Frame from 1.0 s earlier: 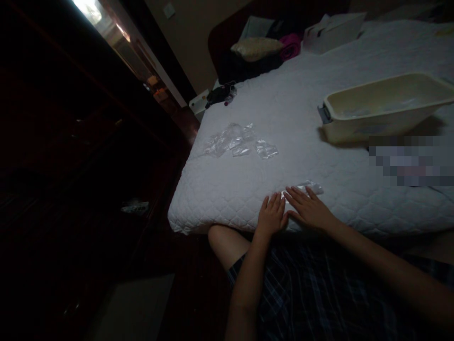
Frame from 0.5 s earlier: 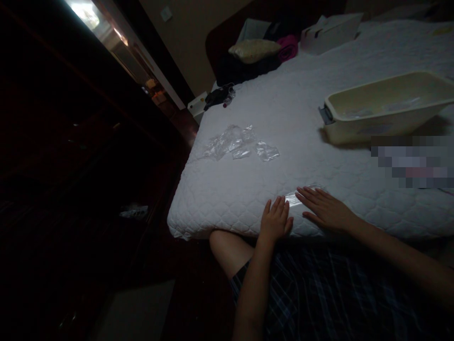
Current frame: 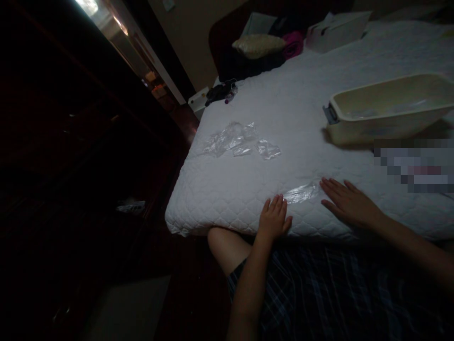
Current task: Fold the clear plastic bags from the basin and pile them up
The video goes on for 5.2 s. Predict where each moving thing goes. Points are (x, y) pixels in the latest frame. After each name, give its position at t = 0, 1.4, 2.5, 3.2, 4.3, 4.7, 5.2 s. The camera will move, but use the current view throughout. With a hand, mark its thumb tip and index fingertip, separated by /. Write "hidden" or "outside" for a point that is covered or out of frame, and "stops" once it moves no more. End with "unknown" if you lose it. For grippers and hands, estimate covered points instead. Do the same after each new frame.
folded clear plastic bag: (300, 194) (296, 188) (293, 192) (293, 187) (294, 191) stops
left hand: (291, 217)/(286, 201) (297, 223)/(297, 210) (287, 198)/(287, 194) (287, 191)/(286, 189) (289, 193)/(285, 185) (294, 196)/(296, 189) (295, 196)/(295, 189)
right hand: (321, 202)/(317, 184) (304, 199)/(293, 193) (301, 197)/(296, 194) (298, 190)/(297, 187) (299, 194)/(297, 192) (300, 194)/(296, 193) (304, 198)/(293, 188)

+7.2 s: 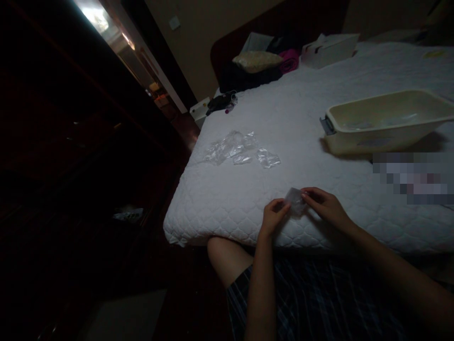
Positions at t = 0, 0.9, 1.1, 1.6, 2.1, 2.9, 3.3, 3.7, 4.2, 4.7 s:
folded clear plastic bag: (295, 202) (293, 200) (294, 202) (306, 198) (346, 177) (402, 121) (389, 131) (378, 135) (379, 133) (387, 124)
left hand: (291, 204)/(287, 202) (289, 203)/(286, 202) (290, 203)/(286, 202) (299, 200)/(296, 201) (324, 189)/(323, 192) (316, 191)/(320, 197) (316, 191)/(320, 197) (316, 190)/(319, 197) (316, 190)/(319, 196) (309, 191)/(311, 196)
right hand: (301, 196)/(299, 193) (298, 194)/(299, 191) (300, 194)/(300, 193) (311, 189)/(310, 190) (357, 164)/(351, 167) (404, 110)/(399, 107) (399, 122)/(392, 118) (391, 133)/(385, 133) (389, 128)/(386, 128) (322, 177)/(313, 172)

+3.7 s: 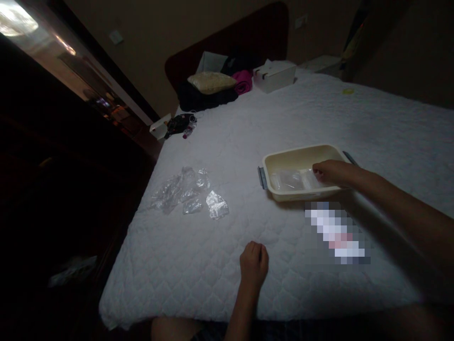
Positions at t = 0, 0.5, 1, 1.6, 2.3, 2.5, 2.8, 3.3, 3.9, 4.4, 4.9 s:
crinkled clear plastic bag: (218, 206) (218, 206) (218, 206) (218, 206) (224, 218) (228, 233) (231, 246) (228, 257) (220, 252) (227, 252) (230, 254)
left hand: (261, 247)/(264, 253) (261, 246)/(264, 252) (253, 251)/(256, 255) (225, 256)/(220, 246) (225, 256)/(221, 247) (225, 256)/(220, 247) (224, 258)/(221, 249) (223, 264)/(220, 252) (203, 263)/(206, 257) stops
right hand: (320, 178)/(316, 176) (317, 174)/(315, 174) (262, 237)/(255, 228) (251, 240)/(248, 232) (230, 229)/(228, 223) (233, 239)/(231, 236) (233, 253)/(237, 254) (233, 262)/(231, 263) (229, 262)/(231, 257) (235, 254)/(240, 255) (237, 253)/(239, 248)

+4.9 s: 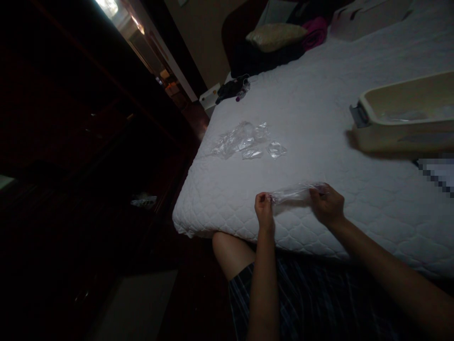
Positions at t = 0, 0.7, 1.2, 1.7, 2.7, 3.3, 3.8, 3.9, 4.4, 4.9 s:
crinkled clear plastic bag: (297, 193) (299, 190) (279, 191) (275, 190) (289, 193) (288, 215) (296, 224) (296, 222) (296, 220) (298, 216)
left hand: (268, 195)/(268, 195) (271, 198)/(270, 199) (281, 200)/(281, 203) (277, 197)/(277, 202) (277, 200)/(276, 200) (261, 195)/(276, 201) (275, 202)/(287, 208) (277, 202)/(287, 208) (280, 202)/(286, 210) (292, 209)/(285, 196)
right hand: (309, 190)/(309, 189) (311, 191)/(316, 188) (297, 208)/(293, 207) (290, 211)/(289, 205) (312, 189)/(309, 190) (311, 197)/(305, 191) (296, 203)/(294, 196) (296, 202)/(294, 197) (297, 200)/(294, 195) (310, 189)/(310, 187)

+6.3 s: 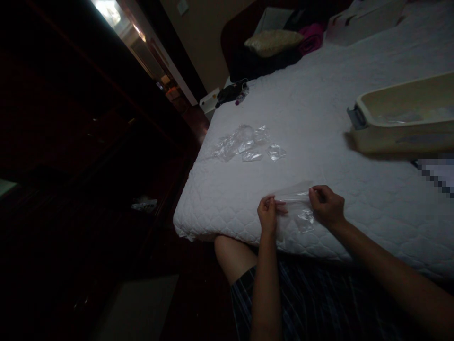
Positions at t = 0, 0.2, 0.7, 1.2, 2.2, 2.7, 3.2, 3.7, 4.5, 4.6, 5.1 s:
crinkled clear plastic bag: (297, 213) (297, 214) (301, 215) (314, 216) (327, 211) (321, 204) (319, 201) (319, 202) (317, 200) stops
left hand: (273, 195)/(274, 197) (273, 193)/(274, 196) (276, 193)/(276, 197) (288, 202)/(292, 208) (299, 206)/(295, 202) (293, 205)/(289, 200) (294, 206)/(291, 201) (286, 222)/(287, 214) (291, 197)/(288, 184) stops
right hand: (309, 190)/(310, 192) (309, 191)/(309, 193) (320, 193)/(314, 190) (322, 190)/(323, 192) (316, 165)/(321, 172) (311, 167)/(313, 163) (304, 178)/(301, 168) (296, 193)/(293, 180) (296, 194)/(291, 180) (296, 193)/(292, 180) (298, 182)/(292, 176)

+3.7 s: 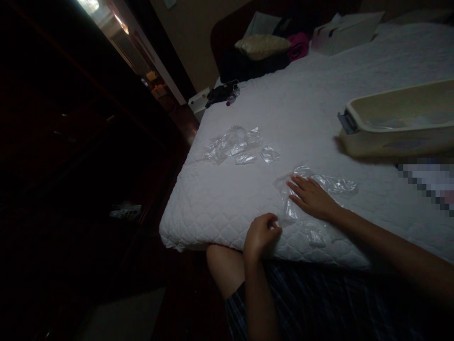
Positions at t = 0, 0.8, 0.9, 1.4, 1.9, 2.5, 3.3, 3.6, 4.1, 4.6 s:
crinkled clear plastic bag: (314, 206) (312, 204) (311, 204) (310, 204) (324, 199) (313, 208) (311, 204) (307, 202) (306, 201) (313, 202)
left hand: (282, 228)/(283, 220) (286, 201)/(283, 187) (286, 201)/(283, 187) (286, 201)/(281, 186) (286, 202)/(281, 185) (283, 201)/(281, 189) (281, 203)/(277, 189) (277, 202)/(275, 187) (271, 207)/(275, 196) (276, 219)/(287, 213)
right hand: (291, 197)/(287, 184) (291, 198)/(285, 184) (291, 196)/(286, 183) (293, 186)/(286, 179) (302, 194)/(297, 179) (292, 199)/(285, 183) (329, 190)/(323, 174) (332, 186)/(324, 174) (332, 184)/(325, 172) (353, 179)/(345, 169)

